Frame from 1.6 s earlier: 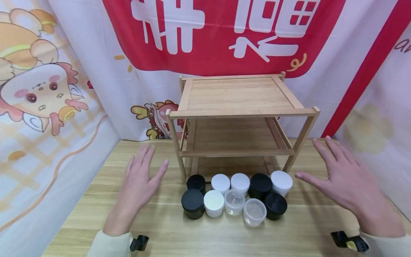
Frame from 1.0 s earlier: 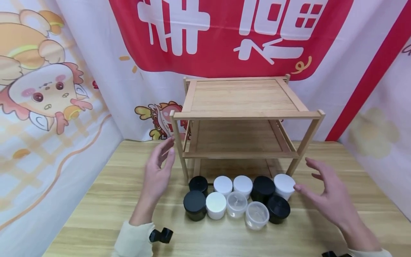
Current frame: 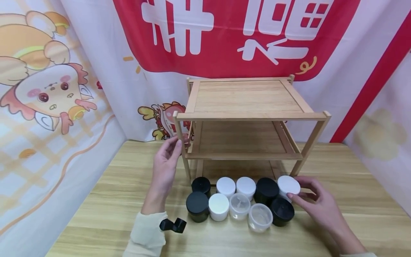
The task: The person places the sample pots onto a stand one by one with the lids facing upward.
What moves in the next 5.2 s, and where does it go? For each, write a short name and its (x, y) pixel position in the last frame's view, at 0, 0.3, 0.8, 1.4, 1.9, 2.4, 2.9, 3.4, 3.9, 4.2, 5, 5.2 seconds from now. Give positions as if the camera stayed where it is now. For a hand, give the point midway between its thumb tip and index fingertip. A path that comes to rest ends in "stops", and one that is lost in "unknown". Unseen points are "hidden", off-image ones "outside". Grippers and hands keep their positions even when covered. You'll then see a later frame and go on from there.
white sample pot: (288, 188) (288, 188) (288, 188) (288, 188) (288, 188) (288, 188) (289, 189) (295, 183) (292, 162) (286, 148) (268, 116) (261, 107)
right hand: (287, 186) (288, 186) (288, 189) (288, 188) (288, 189) (288, 187) (289, 188) (296, 181) (295, 157) (288, 141) (271, 105) (263, 96)

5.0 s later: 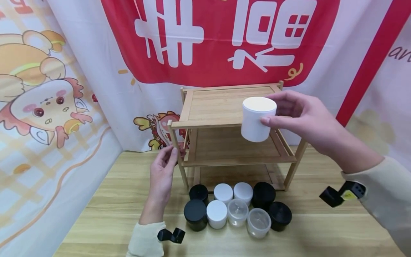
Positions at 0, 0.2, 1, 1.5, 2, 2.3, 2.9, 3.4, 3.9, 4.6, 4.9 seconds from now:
white sample pot: (258, 119) (250, 111) (223, 99) (211, 94) (210, 93) (209, 92) (201, 90) (199, 89) (200, 88) stops
right hand: (260, 109) (252, 101) (223, 90) (211, 87) (210, 88) (208, 88) (203, 88) (201, 88) (202, 88) stops

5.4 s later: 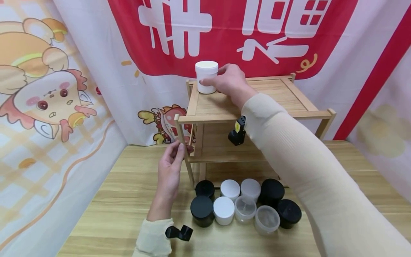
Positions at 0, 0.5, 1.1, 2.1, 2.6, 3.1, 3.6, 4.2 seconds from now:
right hand: (207, 77) (207, 76) (208, 78) (233, 87) (268, 114) (283, 151) (281, 169) (278, 175)

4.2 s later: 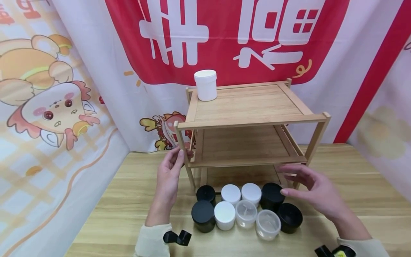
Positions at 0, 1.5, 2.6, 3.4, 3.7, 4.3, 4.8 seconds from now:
black sample pot: (272, 196) (272, 195) (272, 195) (274, 192) (276, 189) (281, 183) (282, 182)
right hand: (277, 178) (268, 189) (268, 192) (271, 184) (274, 182) (279, 176) (280, 175)

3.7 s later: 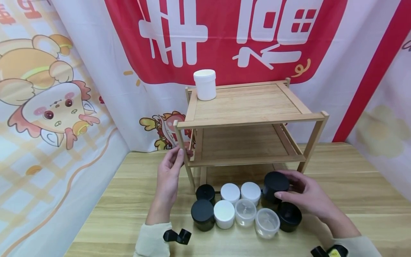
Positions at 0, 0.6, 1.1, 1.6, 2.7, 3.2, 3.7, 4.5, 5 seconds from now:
black sample pot: (275, 188) (280, 182) (281, 181) (280, 178) (283, 156) (274, 136) (264, 122) (235, 92) (223, 100)
right hand: (273, 181) (278, 175) (279, 174) (278, 170) (282, 147) (273, 125) (263, 109) (233, 80) (220, 87)

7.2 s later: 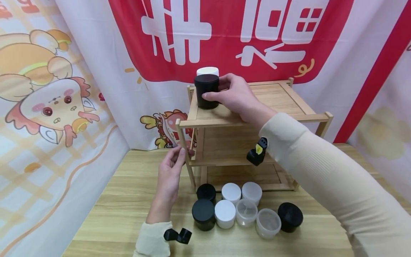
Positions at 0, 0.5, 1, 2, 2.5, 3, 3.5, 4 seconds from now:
right hand: (209, 88) (209, 89) (209, 89) (245, 86) (273, 97) (299, 119) (294, 145) (287, 159)

